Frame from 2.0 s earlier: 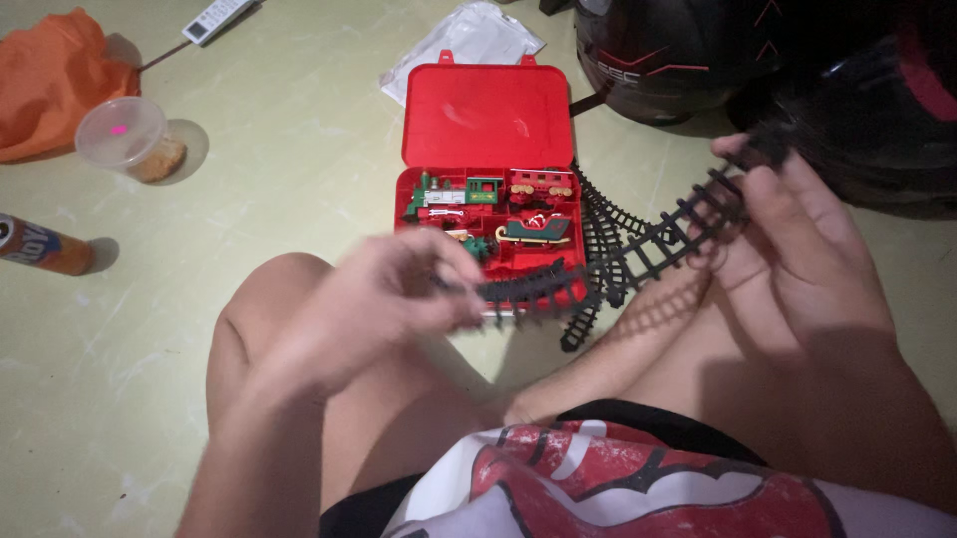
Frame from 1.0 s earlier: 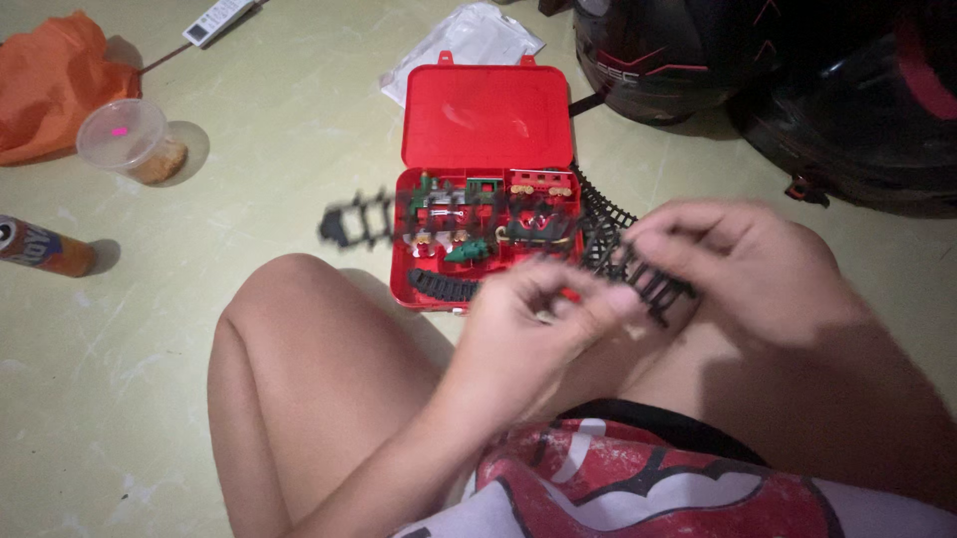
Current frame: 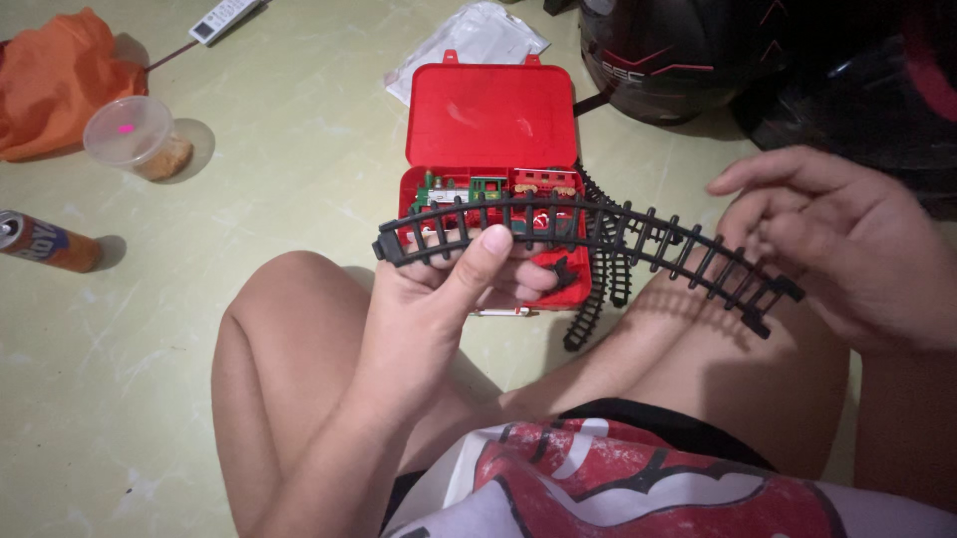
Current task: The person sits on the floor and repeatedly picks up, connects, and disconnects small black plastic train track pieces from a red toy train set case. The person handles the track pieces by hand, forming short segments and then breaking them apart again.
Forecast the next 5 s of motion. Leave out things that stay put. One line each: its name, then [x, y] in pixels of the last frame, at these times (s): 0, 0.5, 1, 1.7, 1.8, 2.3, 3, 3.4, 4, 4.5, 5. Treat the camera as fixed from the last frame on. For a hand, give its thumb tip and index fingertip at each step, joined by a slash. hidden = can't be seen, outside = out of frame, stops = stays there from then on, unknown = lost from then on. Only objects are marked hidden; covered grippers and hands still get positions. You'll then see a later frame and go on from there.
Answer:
black curved train track piece: [598, 227] [605, 242] [611, 272] [587, 264] [587, 265] [586, 267] [582, 239] [563, 242] [502, 247] [495, 288] [496, 293]
left hand: [496, 233]/[526, 239] [529, 278]/[522, 210] [514, 286]/[507, 259] [487, 244]/[485, 240] [485, 245]/[487, 241] [480, 243]/[483, 251] [423, 203]/[426, 206] [428, 215]/[433, 213] [414, 227]/[415, 216] [414, 266]/[413, 258] [417, 279]/[415, 269]
right hand: [765, 229]/[723, 192] [749, 258]/[715, 229] [782, 231]/[736, 270] [752, 214]/[736, 245] [755, 215]/[739, 239] [758, 214]/[745, 245] [738, 208]/[717, 229] [693, 212]/[676, 229] [593, 232]/[593, 234] [578, 267]/[580, 256] [576, 264]/[577, 259]

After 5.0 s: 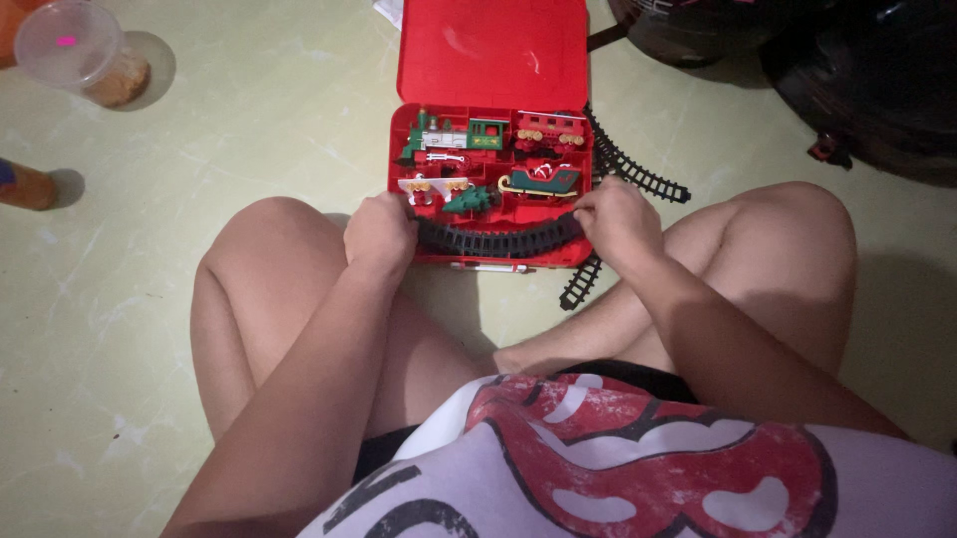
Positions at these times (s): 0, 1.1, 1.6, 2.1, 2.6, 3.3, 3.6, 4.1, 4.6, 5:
black curved train track piece: [640, 169] [640, 169] [613, 168] [646, 119] [618, 171] [570, 141] [538, 134] hidden hidden hidden
black curved train track piece: [630, 169] [615, 152] [621, 152] [613, 155] stops
left hand: [410, 225]/[408, 214] [407, 221]/[407, 212] [408, 220]/[411, 208] [413, 201]/[416, 194] [504, 228]/[511, 223] [446, 205]/[460, 197] [441, 192]/[452, 196] [428, 201]/[427, 174] [418, 187]/[428, 180] [426, 193]/[436, 183]
right hand: [578, 214]/[579, 208] [624, 185]/[644, 153] [616, 184]/[641, 162] [657, 136]/[676, 126] [589, 209]/[585, 208] [640, 186]/[629, 185] [648, 202]/[636, 192] [642, 216]/[610, 203] [635, 220]/[621, 210] [641, 219]/[626, 210]

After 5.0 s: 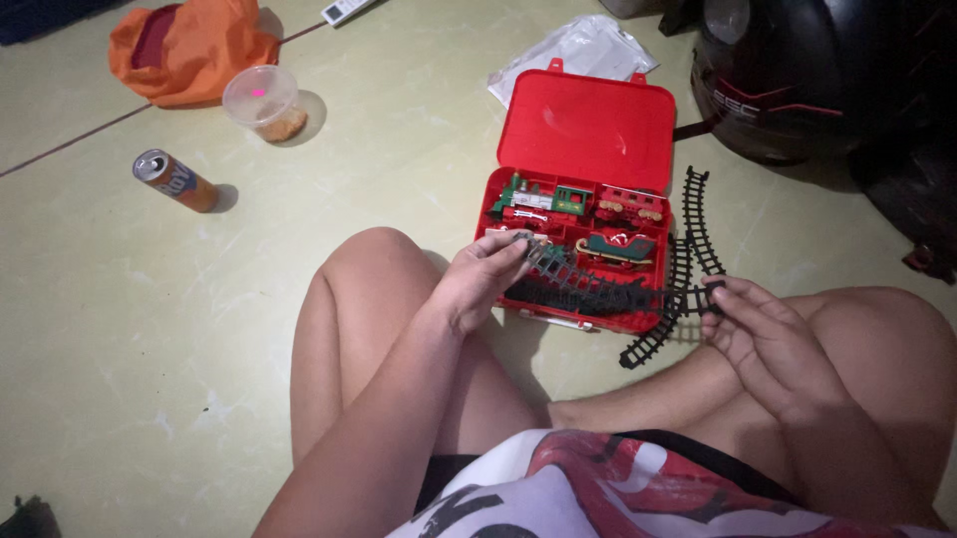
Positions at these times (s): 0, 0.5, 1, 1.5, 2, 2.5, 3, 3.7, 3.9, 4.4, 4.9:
black curved train track piece: [616, 294] [595, 288] [676, 283] [586, 303] [646, 291] [642, 290] [637, 293] [641, 295] [642, 297] [649, 290] [656, 277]
left hand: [520, 243]/[528, 235] [515, 232]/[546, 224] [660, 264]/[667, 241] [716, 318]/[702, 290] [557, 237]/[538, 203] [521, 230]/[523, 215] [516, 228]/[521, 220] [523, 238]/[528, 227] [526, 242]/[532, 240] [539, 238]/[543, 231] [578, 251]/[576, 236]
right hand: [727, 296]/[711, 285] [695, 307]/[680, 297] [642, 348]/[649, 303] [681, 328]/[669, 314] [740, 305]/[702, 284] [762, 299]/[737, 265] [749, 298]/[733, 272] [748, 301]/[733, 275] [747, 296]/[734, 273] [749, 291]/[743, 258] [786, 277]/[782, 241]

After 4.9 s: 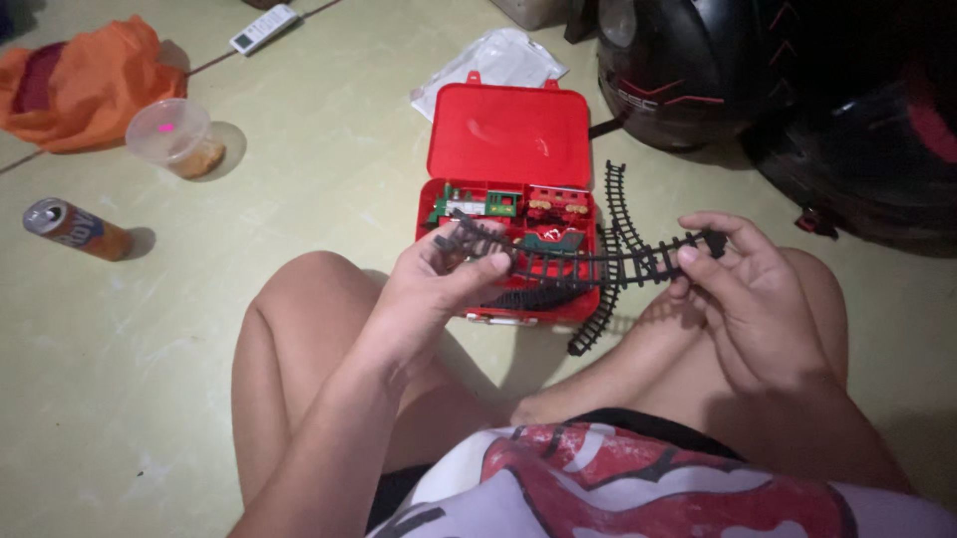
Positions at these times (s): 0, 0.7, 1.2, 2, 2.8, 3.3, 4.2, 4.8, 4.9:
black curved train track piece: [580, 269] [566, 262] [527, 246] [581, 276] [565, 269] [565, 264] [566, 288] [554, 297] [558, 304]
left hand: [501, 254]/[499, 240] [548, 273]/[548, 235] [546, 234]/[554, 231] [508, 247]/[477, 196] [422, 222]/[436, 213] [429, 238]/[436, 218] [480, 249]/[489, 232] [522, 274]/[521, 237] [538, 279]/[534, 238]
right hand: [693, 255]/[686, 222] [681, 258]/[671, 225] [624, 275]/[607, 250] [686, 258]/[668, 227] [706, 238]/[679, 225] [698, 239]/[679, 211] [583, 329]/[577, 273] [574, 344]/[563, 285] [568, 347]/[563, 286]

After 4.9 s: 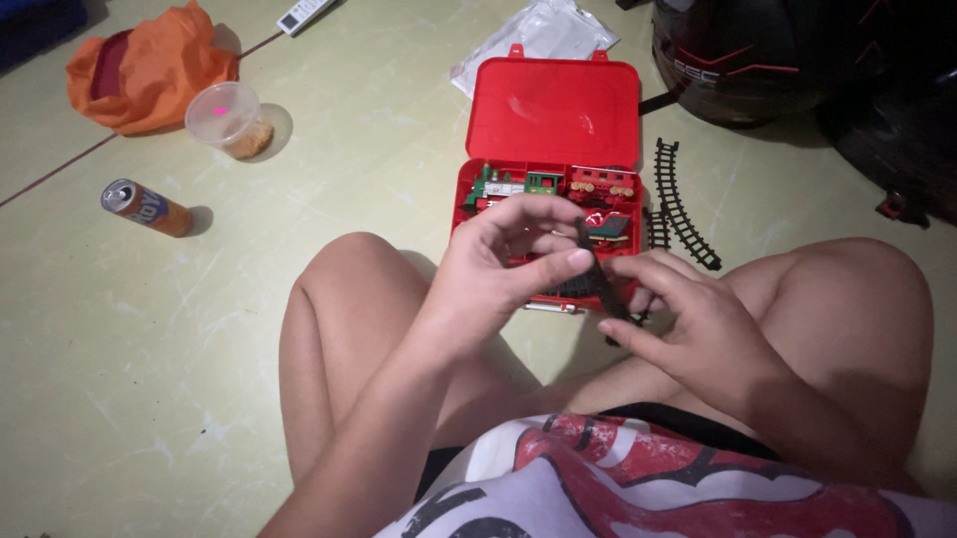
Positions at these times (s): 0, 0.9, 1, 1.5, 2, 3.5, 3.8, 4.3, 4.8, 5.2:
black curved train track piece: [601, 284] [652, 263] [651, 256] [631, 250] [624, 246] [596, 243] [595, 241] [612, 225] [583, 245] [613, 240]
left hand: [582, 257]/[579, 214] [547, 253]/[544, 249] [541, 252]/[538, 246] [517, 237]/[512, 230] [484, 210]/[490, 210] [509, 198]/[545, 189] [547, 230]/[570, 202] [584, 242]/[593, 205] [623, 278]/[616, 201] [509, 182]/[492, 155]
right hand: [609, 329]/[606, 266] [706, 257]/[674, 235] [722, 248]/[693, 228] [746, 229]/[723, 225] [737, 234]/[718, 229] [753, 230]/[727, 226] [764, 230]/[731, 229] [711, 222]/[670, 196] [699, 256]/[677, 238] [767, 228]/[739, 217]

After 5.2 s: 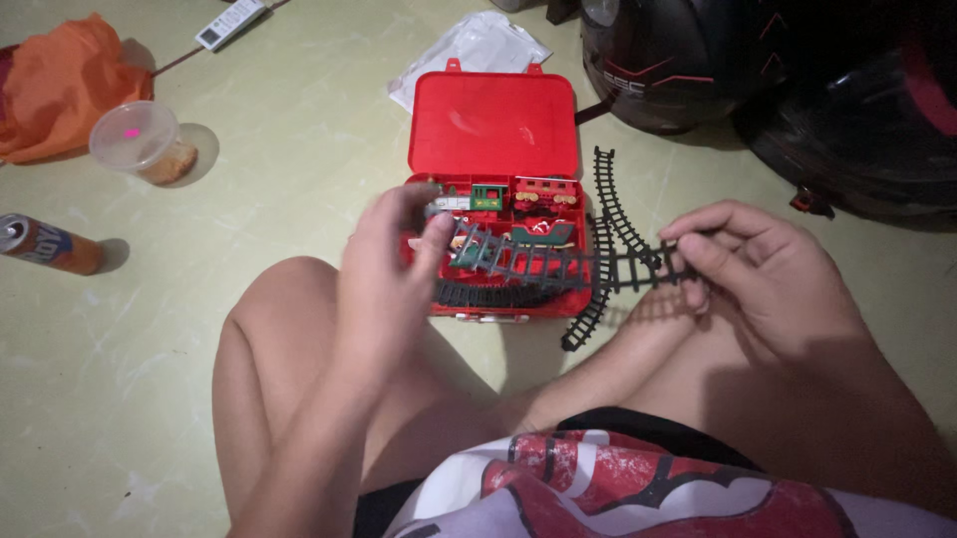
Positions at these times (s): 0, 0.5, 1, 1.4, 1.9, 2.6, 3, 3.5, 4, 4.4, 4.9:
black curved train track piece: [556, 267] [567, 262] [616, 282] [637, 239] [489, 274] [563, 245] [544, 239] [541, 250] [547, 257] [548, 263] [544, 256]
left hand: [449, 217]/[431, 190] [416, 216]/[436, 216] [457, 292]/[470, 276] [582, 398]/[576, 379] [628, 332]/[624, 322] [528, 264]/[537, 266] [518, 259]/[528, 237] [503, 259]/[516, 245] [504, 264]/[510, 235] [503, 272]/[506, 223] [498, 275]/[496, 215]
right hand: [696, 247]/[670, 238] [708, 217]/[687, 207] [747, 192]/[732, 180] [680, 188]/[661, 158] [598, 288]/[585, 282] [668, 259]/[649, 258] [657, 271]/[635, 256] [656, 280]/[646, 254] [660, 279]/[655, 263] [663, 283]/[662, 243] [662, 280]/[677, 207]

